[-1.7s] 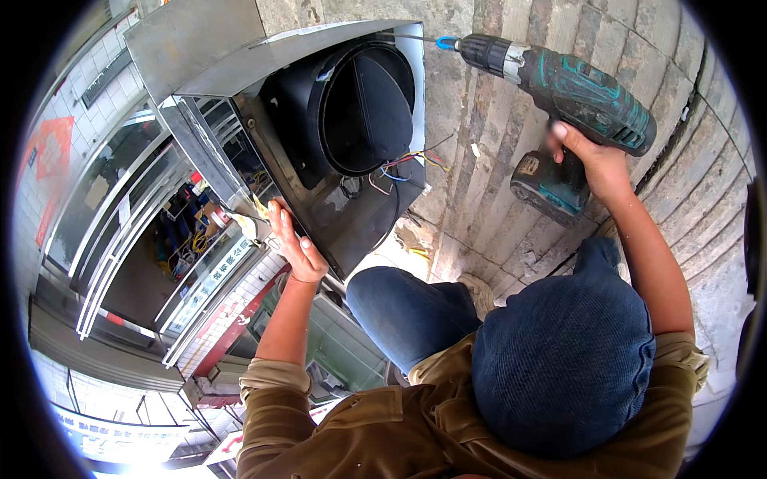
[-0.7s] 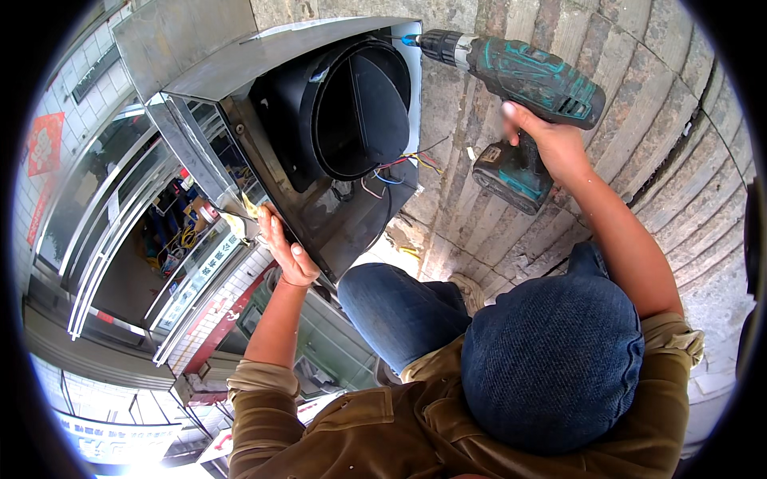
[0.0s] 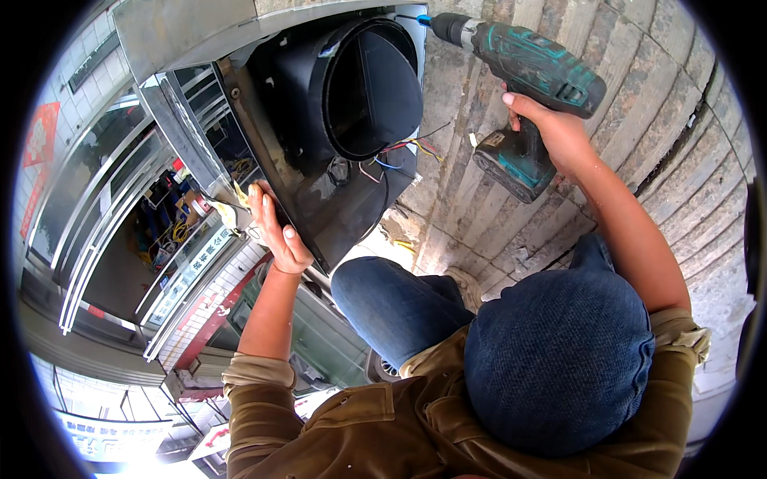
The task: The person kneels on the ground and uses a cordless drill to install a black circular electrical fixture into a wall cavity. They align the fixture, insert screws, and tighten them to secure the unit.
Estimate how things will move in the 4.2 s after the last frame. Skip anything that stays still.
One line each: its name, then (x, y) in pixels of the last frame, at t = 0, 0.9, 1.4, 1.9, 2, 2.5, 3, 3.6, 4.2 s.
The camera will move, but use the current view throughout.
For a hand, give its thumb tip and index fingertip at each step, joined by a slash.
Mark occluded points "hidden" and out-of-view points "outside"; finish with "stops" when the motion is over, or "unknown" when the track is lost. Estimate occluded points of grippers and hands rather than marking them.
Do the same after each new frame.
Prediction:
teal and black cordless drill: (530, 79) (528, 70) (533, 79) (561, 107) (563, 106) (576, 113) (573, 110) (573, 104) (553, 78)
black round plastic duct fixture with flaps: (348, 90) (431, 87) (429, 78) (381, 88) (380, 87) (376, 89) (374, 91) (375, 96) (406, 76)
left hand: (289, 226)/(263, 192) (490, 163)/(452, 156) (449, 129)/(423, 128) (391, 143)/(387, 137) (392, 143)/(386, 135) (388, 143)/(384, 135) (387, 144)/(386, 136) (390, 154)/(385, 143) (402, 142)/(382, 145)
right hand: (506, 95)/(506, 96) (506, 91)/(508, 89) (510, 98)/(517, 103) (536, 135)/(539, 140) (538, 134)/(541, 140) (551, 138)/(558, 155) (550, 134)/(555, 151) (551, 130)/(555, 138) (542, 96)/(528, 85)

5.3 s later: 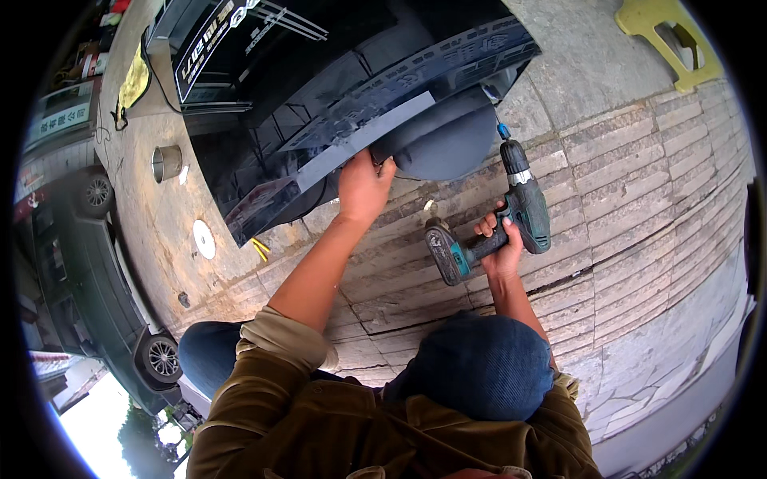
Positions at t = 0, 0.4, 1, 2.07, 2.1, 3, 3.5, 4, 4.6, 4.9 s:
teal and black cordless drill: (518, 213) (504, 216) (508, 210) (521, 206) (524, 206) (527, 205) (539, 216) stops
black round plastic duct fixture with flaps: (437, 139) (405, 113) (404, 108) (404, 103) (406, 102) (393, 96) (389, 100) stops
left hand: (389, 158)/(372, 149) (365, 154)/(347, 141) (372, 146)/(361, 140) (375, 141)/(360, 127) (375, 141)/(361, 126) (365, 143)/(349, 130) stops
right hand: (506, 220)/(499, 203) (488, 221)/(482, 205) (489, 217)/(485, 200) (504, 213)/(501, 202) (504, 213)/(501, 201) (505, 210)/(502, 197) (519, 223)/(514, 209) stops

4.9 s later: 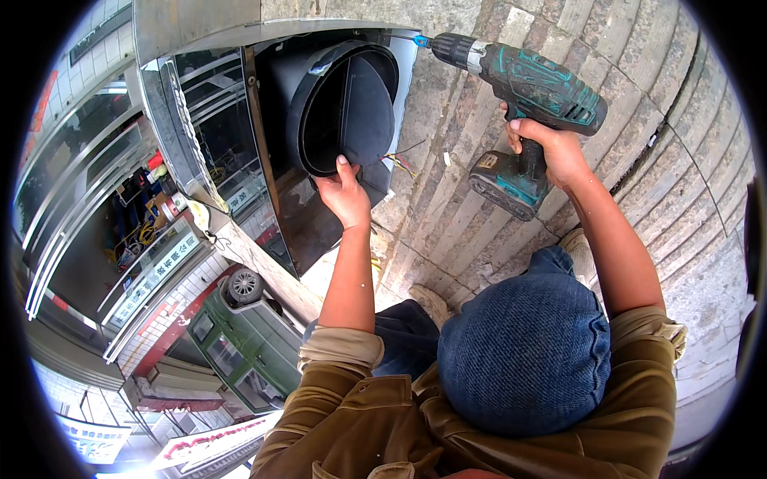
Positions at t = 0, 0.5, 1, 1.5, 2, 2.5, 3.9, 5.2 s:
teal and black cordless drill: (533, 96) (529, 91) (524, 94) (521, 98) (514, 117) (512, 109) (510, 103) (576, 206)
black round plastic duct fixture with flaps: (336, 108) (340, 103) (339, 102) (339, 101) (339, 117) (346, 99) (342, 100) (372, 113)
left hand: (340, 156)/(330, 153) (344, 152)/(333, 149) (345, 151)/(334, 148) (343, 150)/(333, 148) (342, 165)/(332, 161) (348, 149)/(336, 144) (345, 149)/(336, 145) (396, 206)/(393, 195)
right hand: (514, 123)/(502, 110) (508, 119)/(498, 106) (502, 121)/(492, 109) (497, 126)/(488, 113) (493, 143)/(485, 128) (491, 130)/(483, 126) (487, 131)/(482, 120) (557, 235)/(550, 184)

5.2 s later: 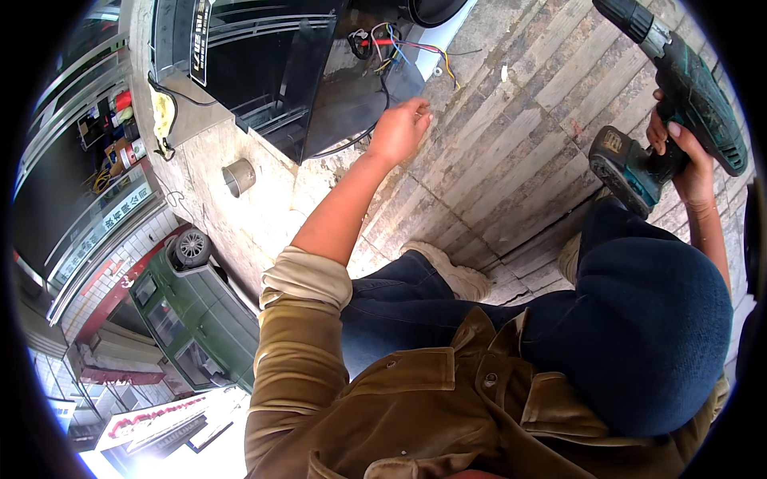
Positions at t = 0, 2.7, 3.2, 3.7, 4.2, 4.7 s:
teal and black cordless drill: (683, 105) hidden hidden (672, 301) (663, 102) (619, 56)
black round plastic duct fixture with flaps: (436, 10) outside outside outside outside outside
left hand: (432, 117)/(428, 106) (425, 14)/(418, 19) (422, 14)/(418, 20) (431, 22)/(428, 25) (420, 35)/(417, 35) (410, 47)/(410, 50)

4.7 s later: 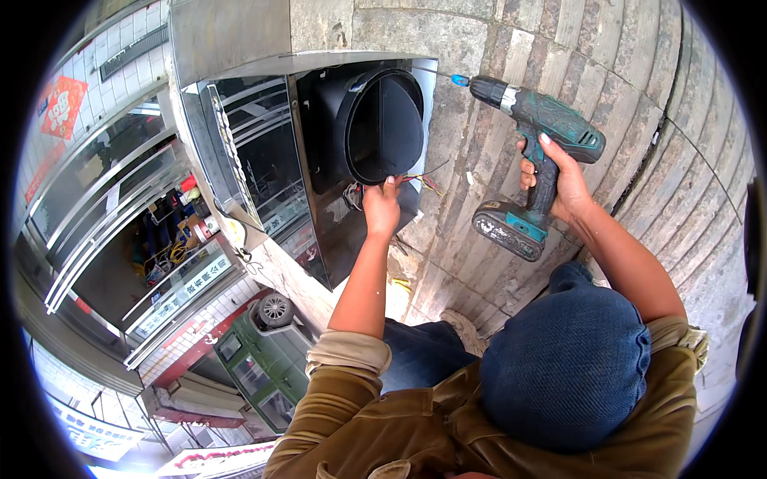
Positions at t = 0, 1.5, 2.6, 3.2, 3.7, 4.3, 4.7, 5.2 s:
teal and black cordless drill: (548, 132) (524, 112) (515, 121) (514, 121) (520, 116) (592, 143) (590, 151) (593, 149)
black round plastic duct fixture with flaps: (374, 125) (371, 127) (370, 127) (372, 128) (383, 130) (409, 146) (397, 156) (375, 122)
left hand: (391, 178)/(394, 175) (391, 178)/(391, 171) (391, 168)/(389, 165) (393, 166)/(390, 163) (395, 179)/(392, 176) (394, 210)/(378, 212) (386, 180)/(362, 183) (359, 144)/(336, 145)
right hand: (542, 133)/(522, 147) (514, 114)/(499, 128) (493, 135)/(491, 138) (492, 139)/(488, 136) (498, 131)/(492, 126) (572, 160)/(563, 143) (570, 170)/(561, 150) (572, 164)/(562, 145)

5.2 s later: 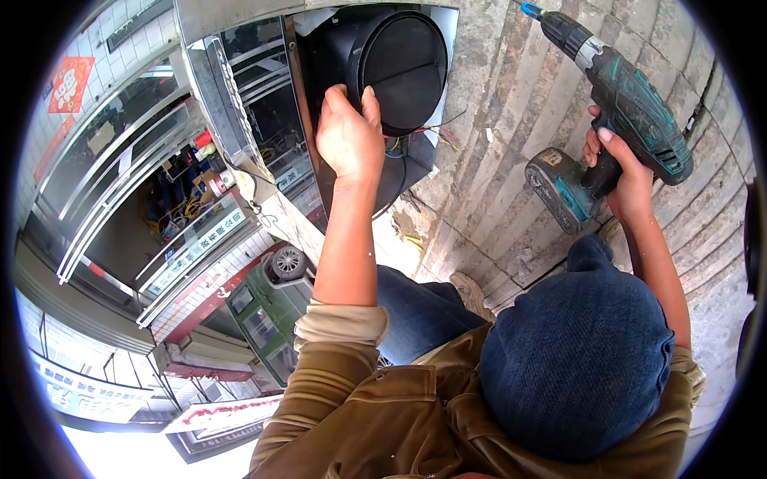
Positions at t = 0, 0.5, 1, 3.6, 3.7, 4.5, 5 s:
teal and black cordless drill: (626, 120) (627, 116) (606, 138) (563, 152) (562, 151) (573, 151) (574, 157)
black round plastic duct fixture with flaps: (386, 69) (382, 71) (383, 70) (406, 108) (406, 109) (424, 106) (409, 99)
left hand: (368, 92)/(343, 93) (362, 97)/(339, 97) (362, 89)/(336, 90) (401, 110)/(390, 119) (401, 111)/(390, 120) (423, 109)/(408, 118) (409, 104)/(400, 113)
right hand: (601, 131)/(591, 110) (600, 129)/(590, 113) (585, 163)/(572, 143) (544, 160)/(525, 135) (544, 159)/(524, 135) (557, 162)/(534, 136) (546, 162)/(526, 139)

